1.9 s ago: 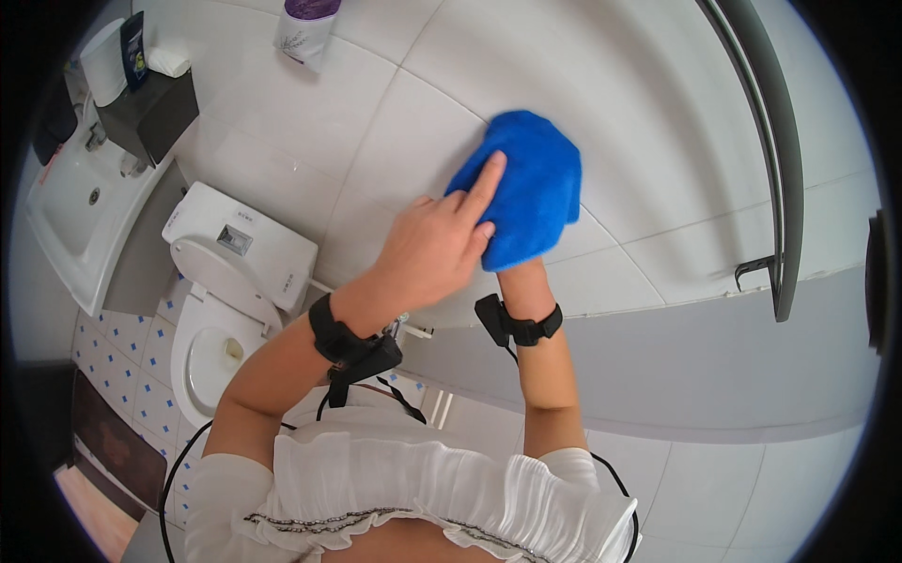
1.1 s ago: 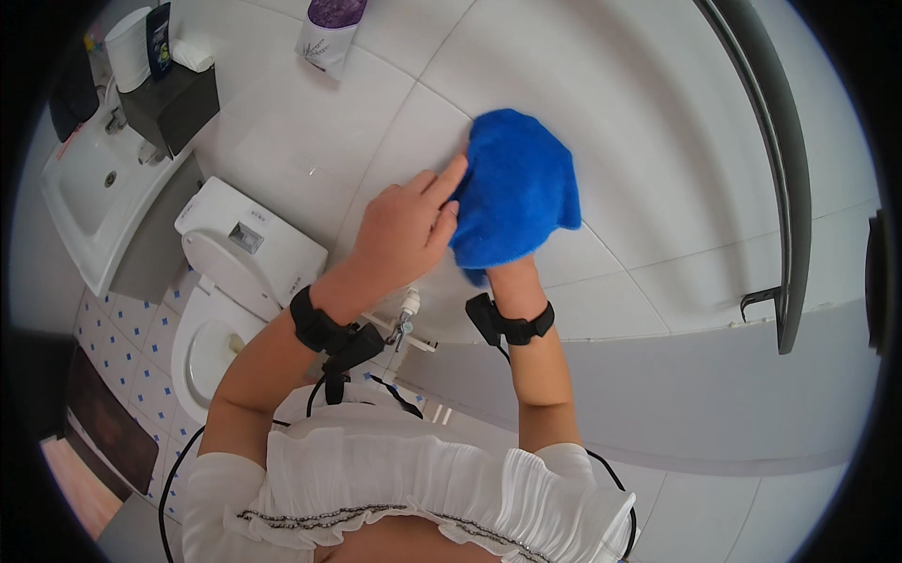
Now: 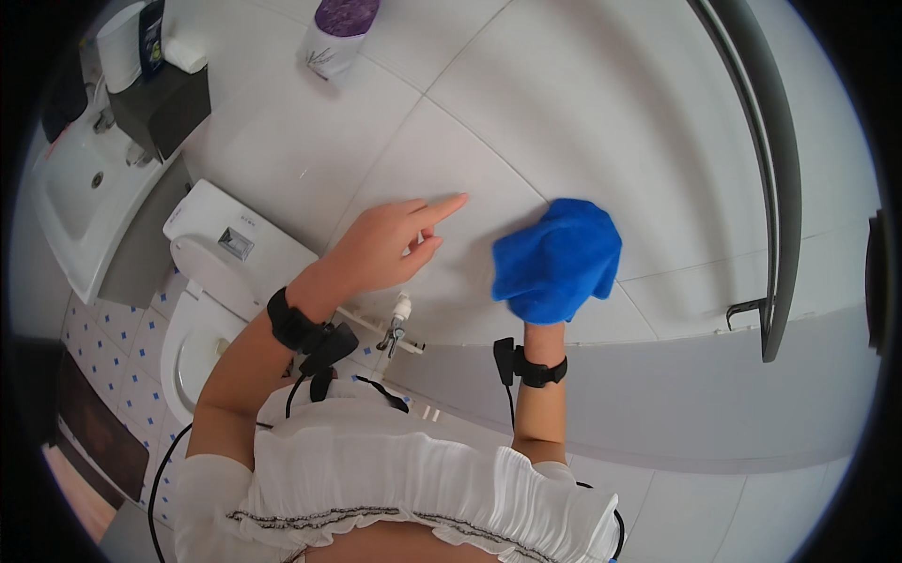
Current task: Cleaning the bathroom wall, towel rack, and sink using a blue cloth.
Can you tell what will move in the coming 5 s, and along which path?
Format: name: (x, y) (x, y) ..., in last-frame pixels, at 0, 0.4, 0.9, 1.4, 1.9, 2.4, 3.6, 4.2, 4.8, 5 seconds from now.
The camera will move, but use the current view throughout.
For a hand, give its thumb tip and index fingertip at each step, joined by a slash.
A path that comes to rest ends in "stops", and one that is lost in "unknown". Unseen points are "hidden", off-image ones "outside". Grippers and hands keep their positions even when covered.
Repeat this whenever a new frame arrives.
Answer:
blue cloth: (560, 260) (526, 230) (512, 217) (553, 270) (549, 282) (556, 243) (530, 196) (512, 195) (436, 159) (427, 148)
left hand: (431, 235)/(468, 192) (417, 236)/(451, 184) (419, 238)/(450, 179) (442, 195)/(500, 156) (432, 187)/(489, 146) (424, 196)/(485, 148) (415, 290)/(433, 234) (313, 346)/(309, 281) (235, 281)/(219, 192) (377, 117)/outside
right hand: (528, 231)/(540, 217) (491, 205)/(505, 177) (491, 207)/(509, 173) (517, 244)/(531, 230) (527, 247)/(558, 232) (521, 221)/(556, 203) (488, 186)/(510, 150) (474, 176)/(488, 138) (403, 142)/(410, 108) (363, 123)/(369, 79)

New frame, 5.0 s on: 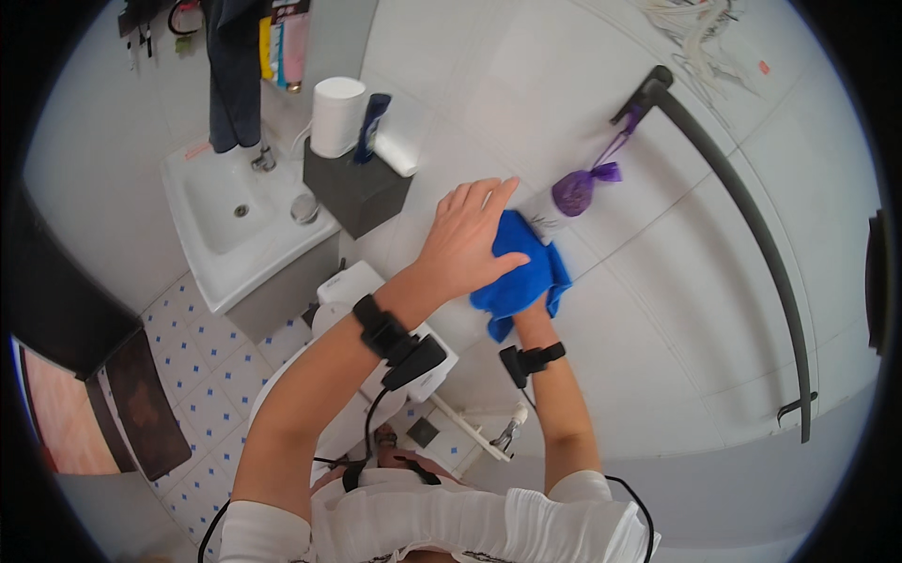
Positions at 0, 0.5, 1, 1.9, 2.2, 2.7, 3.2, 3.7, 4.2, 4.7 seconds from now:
blue cloth: (521, 273) (557, 243) (526, 127) (473, 176) (471, 172) (466, 162) (461, 163) (459, 164) (454, 165) hidden
purple and white sachet: (568, 198) (561, 240) (573, 240) (566, 262) (550, 247) (561, 203) (565, 206) (565, 202) (561, 198) (558, 191)
left hand: (506, 253)/(506, 187) (573, 259)/(563, 220) (588, 266)/(587, 199) (564, 272)/(575, 231) (553, 259)/(564, 219) (559, 212)/(572, 173) (561, 217)/(587, 158) (557, 211)/(595, 153) (551, 210)/(590, 148) (547, 202)/(586, 141)
right hand: (486, 254)/(490, 228) (532, 234)/(527, 210) (549, 169)/(566, 147) (463, 169)/(474, 143) (459, 170)/(469, 144) (468, 211)/(477, 186) (459, 179)/(468, 155) (453, 172)/(461, 148) (453, 212)/(458, 188) unknown

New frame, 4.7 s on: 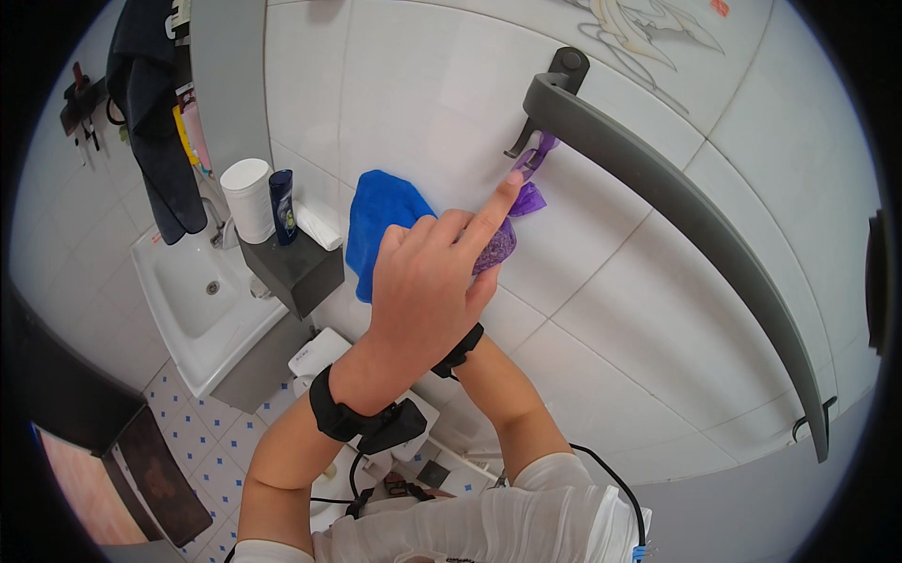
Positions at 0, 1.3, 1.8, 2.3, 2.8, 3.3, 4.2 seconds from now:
blue cloth: hidden (407, 187) (442, 248) (415, 253) (408, 279) (412, 362) (449, 220)
purple and white sachet: (496, 246) (473, 230) stops
left hand: (482, 267)/(513, 183) (277, 398)/(259, 354) (229, 444)/(212, 409) (201, 482)/(182, 454) (190, 471)/(175, 441) (141, 452)/(133, 428) (185, 387)/(189, 362)

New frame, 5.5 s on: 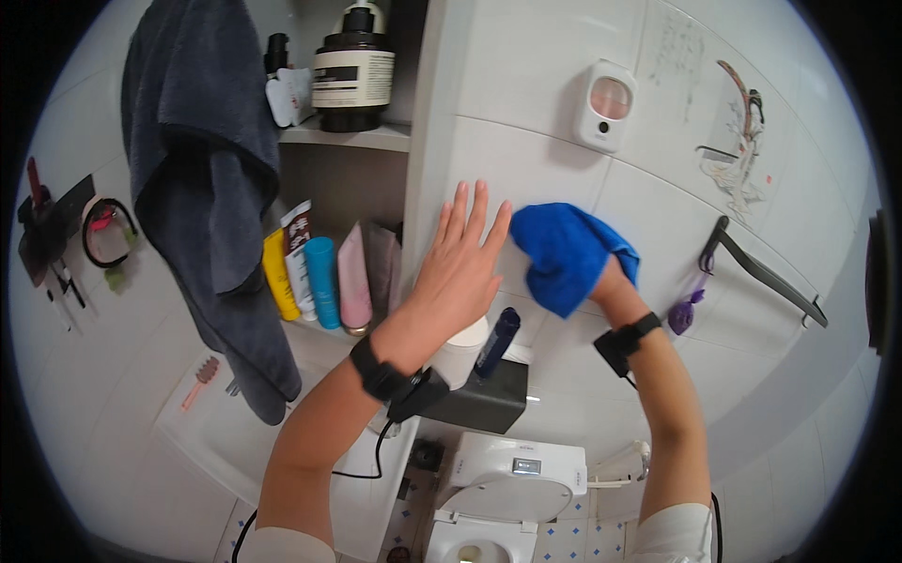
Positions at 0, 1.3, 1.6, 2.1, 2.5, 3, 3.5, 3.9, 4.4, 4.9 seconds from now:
blue cloth: (568, 255) (602, 314) (594, 368) (536, 419) (519, 426) (500, 423) (431, 473) (407, 474) (407, 449) (397, 452)
clear soap dish: (384, 420) (384, 420) (384, 420) (384, 420) (384, 420) (384, 420) (384, 420) (386, 417) (363, 420) (312, 452)
left hand: (494, 273)/(510, 206) (470, 318)/(514, 284) (446, 374)/(479, 341) (457, 358)/(481, 316) (410, 382)/(424, 340) (340, 435)/(341, 403) (378, 459)/(353, 423) (408, 442)/(376, 399) (377, 445)/(356, 400) (331, 480)/(300, 433)
right hand: (542, 259)/(524, 236) (583, 301)/(586, 279) (582, 355)/(577, 340) (523, 403)/(517, 387) (507, 423)/(496, 409) (491, 414)/(477, 401) (410, 475)/(410, 457) (396, 476)/(394, 470) (395, 450)/(397, 448) (392, 456)/(392, 449)

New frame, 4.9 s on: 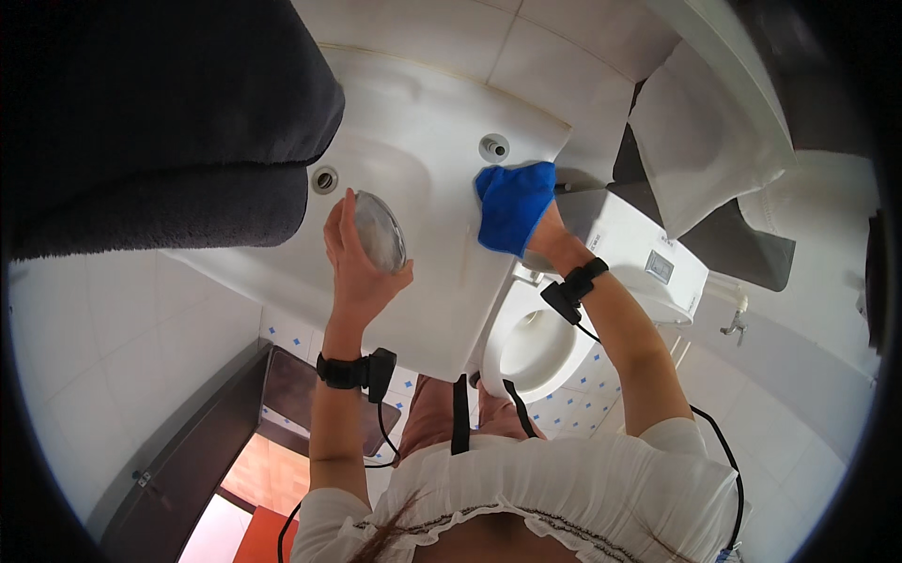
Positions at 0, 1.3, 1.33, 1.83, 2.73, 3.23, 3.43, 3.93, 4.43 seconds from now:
blue cloth: (513, 204) (491, 297) (488, 306) (483, 304) (463, 309) (429, 337) (428, 343) (508, 474) (497, 556)
clear soap dish: (376, 234) (468, 194) (472, 192) (466, 199) stops
cotton swab: (454, 231) (454, 231) (454, 231) (454, 231) (419, 313) (410, 391) (450, 446) (508, 515) (536, 543)
left hand: (405, 263)/(349, 191) (480, 226)/(462, 145) (485, 225)/(469, 144) (454, 250)/(424, 203) (424, 300)/(418, 297) (406, 384)/(404, 384) (430, 393)/(427, 392) (550, 495)/(552, 493) (529, 541)/(528, 540)
right hand: (503, 209)/(506, 197) (470, 310)/(473, 305) (467, 318)/(470, 314) (460, 331)/(463, 318) (442, 324)/(445, 325) (413, 334)/(414, 330) (408, 351)/(409, 348) (500, 474)/(499, 468) (500, 557)/(505, 552)

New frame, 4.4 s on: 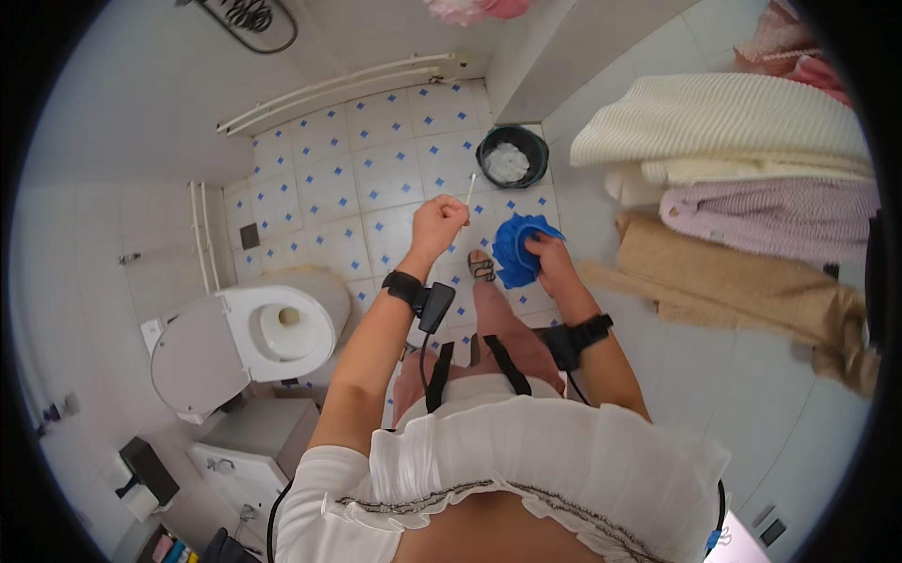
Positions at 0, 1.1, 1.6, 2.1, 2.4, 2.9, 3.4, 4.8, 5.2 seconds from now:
blue cloth: (523, 248) (286, 409) (262, 505) (275, 458) (268, 459) (264, 459) (264, 461) (315, 498) (335, 518)
left hand: (462, 215)/(461, 215) (328, 424)/(303, 418) (295, 522)/(277, 521) (306, 464)/(291, 462) (300, 479)/(285, 469) (297, 477)/(287, 469) (296, 478)/(289, 470) (341, 511)/(336, 505) (359, 530)/(356, 525)
right hand: (521, 243)/(514, 232) (270, 421)/(254, 411) (250, 499)/(246, 500) (286, 456)/(279, 454) (280, 456)/(278, 453) (277, 460)/(264, 458) (276, 468)/(266, 461) (324, 494)/(322, 499) (346, 517)/(343, 521)

